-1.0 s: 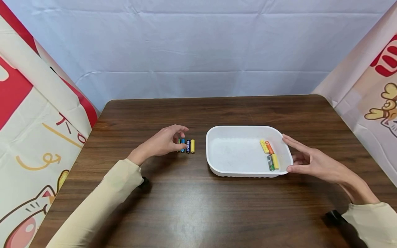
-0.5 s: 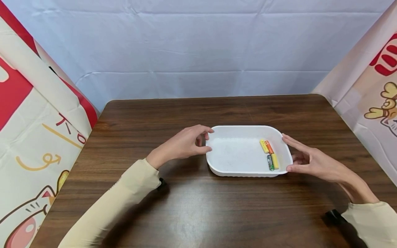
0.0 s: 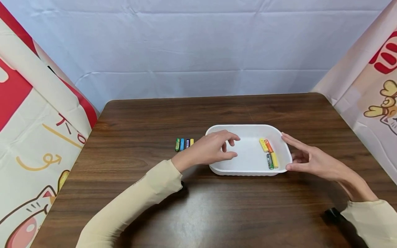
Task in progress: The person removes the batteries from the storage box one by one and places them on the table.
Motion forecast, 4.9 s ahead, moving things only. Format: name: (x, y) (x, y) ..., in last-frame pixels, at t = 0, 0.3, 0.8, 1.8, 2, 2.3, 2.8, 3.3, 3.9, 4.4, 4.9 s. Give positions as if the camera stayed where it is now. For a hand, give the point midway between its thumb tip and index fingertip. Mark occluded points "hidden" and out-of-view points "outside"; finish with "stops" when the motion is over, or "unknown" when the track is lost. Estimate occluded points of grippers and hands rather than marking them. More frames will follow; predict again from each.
black and green battery: (270, 161) (270, 161) (270, 161) (270, 161) (270, 160) (270, 160) (268, 156) (255, 145) (206, 133) (173, 140) (170, 142)
left hand: (242, 148) (256, 152) (270, 157) (276, 163) (275, 162) (275, 163) (273, 160) (258, 148) (210, 136) (179, 142) (175, 143)

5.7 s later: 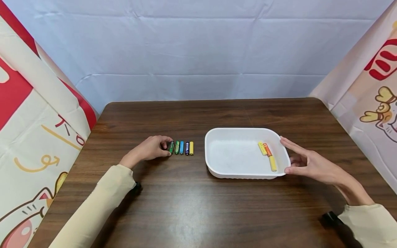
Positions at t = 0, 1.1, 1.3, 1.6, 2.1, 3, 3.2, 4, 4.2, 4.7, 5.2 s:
left hand: (176, 148) (175, 143) (176, 138) (183, 133) (210, 134) (254, 138) (261, 139) (266, 146) (267, 148) (267, 152) (266, 152)

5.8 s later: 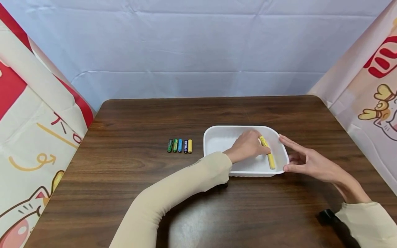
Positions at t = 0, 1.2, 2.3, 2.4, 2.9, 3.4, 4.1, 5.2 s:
yellow battery with printed label: (264, 142) (221, 130) (161, 139) (161, 141) (163, 143) (165, 144) stops
left hand: (269, 149) (226, 135) (166, 142) (165, 144) (167, 145) (169, 146) (169, 145) (187, 135)

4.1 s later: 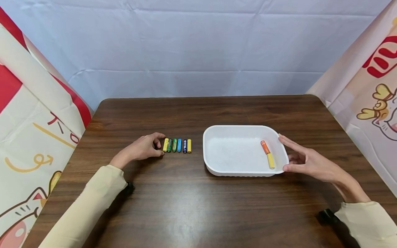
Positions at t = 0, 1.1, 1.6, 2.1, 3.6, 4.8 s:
left hand: (169, 145) (187, 135) (214, 138) (242, 147) (274, 160) (274, 166)

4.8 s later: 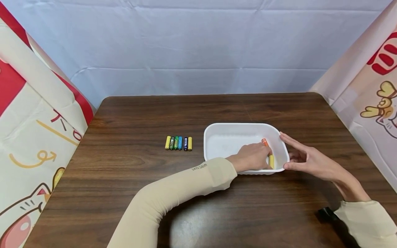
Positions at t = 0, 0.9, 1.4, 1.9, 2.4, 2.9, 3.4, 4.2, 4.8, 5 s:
plain yellow battery: (271, 161) (267, 151) (238, 137) (193, 130) (160, 131) (159, 140) stops
left hand: (275, 164) (269, 155) (242, 139) (198, 134) (166, 134) (164, 141) (165, 142) (166, 142) (166, 141) (169, 140)

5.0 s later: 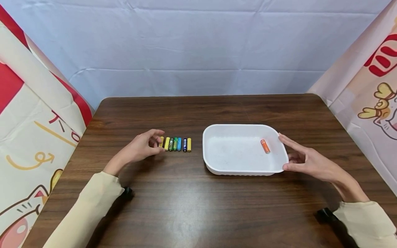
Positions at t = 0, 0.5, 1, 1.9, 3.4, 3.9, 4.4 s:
orange battery: (265, 146) (265, 146) (265, 146) (265, 146) (265, 145) (267, 140) (254, 129)
left hand: (168, 141) (190, 140) (219, 140) (267, 138) (269, 150) (271, 148) (259, 132)

